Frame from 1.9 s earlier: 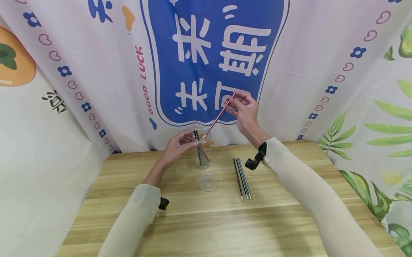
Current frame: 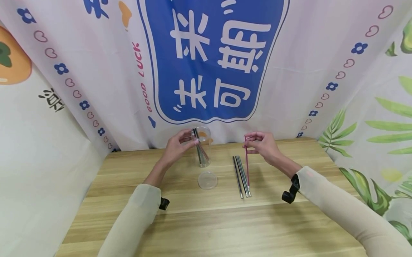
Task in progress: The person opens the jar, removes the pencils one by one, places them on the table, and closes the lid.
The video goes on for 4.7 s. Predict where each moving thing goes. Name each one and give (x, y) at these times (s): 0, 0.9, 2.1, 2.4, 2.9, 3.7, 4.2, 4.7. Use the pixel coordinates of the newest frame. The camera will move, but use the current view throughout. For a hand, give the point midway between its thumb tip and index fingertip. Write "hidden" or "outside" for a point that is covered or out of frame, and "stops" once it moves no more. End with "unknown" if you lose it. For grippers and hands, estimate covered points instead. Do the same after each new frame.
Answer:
red pencil: (247, 163) (252, 172) (250, 175) stops
right hand: (239, 140) (243, 150) (239, 154) (238, 156) (237, 157) (236, 158) (237, 153) (225, 144)

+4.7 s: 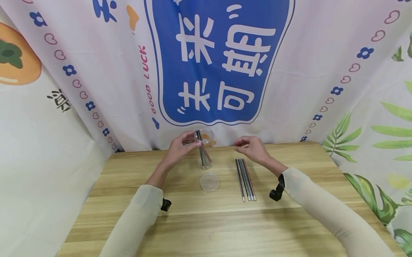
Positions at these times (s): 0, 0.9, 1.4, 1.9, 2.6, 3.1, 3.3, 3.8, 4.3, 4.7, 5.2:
red pencil: hidden hidden hidden hidden (204, 149) (204, 149) (204, 149) (204, 149) (205, 148) (204, 143) (208, 133)
right hand: (228, 146) (208, 133) (199, 134) (195, 137) (193, 138) (193, 139) (193, 139) (193, 139) (193, 135) (196, 127) (204, 117)

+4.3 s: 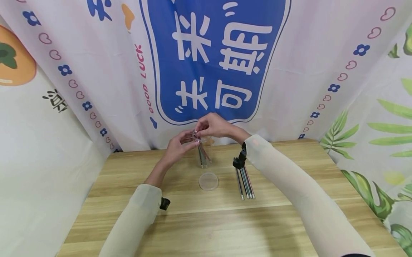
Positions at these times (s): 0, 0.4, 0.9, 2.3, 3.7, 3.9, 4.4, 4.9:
red pencil: (203, 147) (202, 142) (206, 132) (218, 116) (245, 137) (248, 143) (252, 159) (255, 169)
right hand: (191, 134) (194, 126) (202, 116) (227, 98) (243, 112) (243, 118) (244, 135) (245, 146)

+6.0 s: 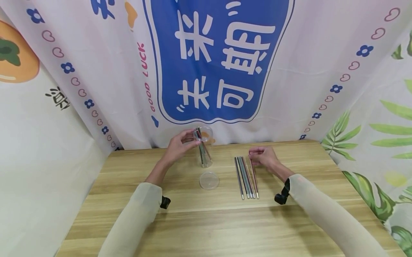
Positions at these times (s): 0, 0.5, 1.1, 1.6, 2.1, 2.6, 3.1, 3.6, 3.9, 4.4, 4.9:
right hand: (244, 154) (242, 156) (241, 157) (240, 158) (240, 158) (241, 157) (234, 148) (219, 137) (212, 132) (200, 128) (194, 131)

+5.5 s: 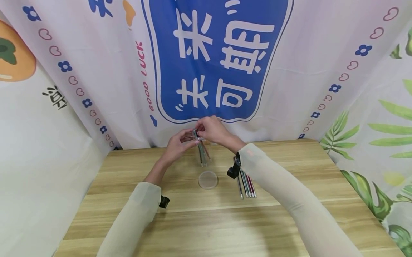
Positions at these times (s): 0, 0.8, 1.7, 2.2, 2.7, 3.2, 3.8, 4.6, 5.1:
red pencil: (204, 148) (204, 147) (202, 142) (207, 129) (211, 121) (217, 116) (232, 114) (245, 133) (252, 145)
right hand: (191, 131) (190, 133) (193, 124) (202, 114) (214, 103) (224, 97) (245, 95) (250, 109) (249, 120)

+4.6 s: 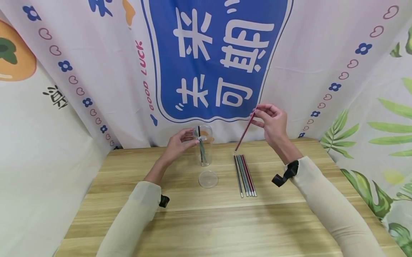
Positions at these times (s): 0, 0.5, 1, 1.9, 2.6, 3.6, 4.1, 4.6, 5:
red pencil: (245, 132) (252, 144) (256, 155) (255, 170) (253, 174) stops
right hand: (250, 108) (249, 118) (249, 131) (246, 148) (242, 154) (241, 156) (241, 156) (235, 147) (223, 139)

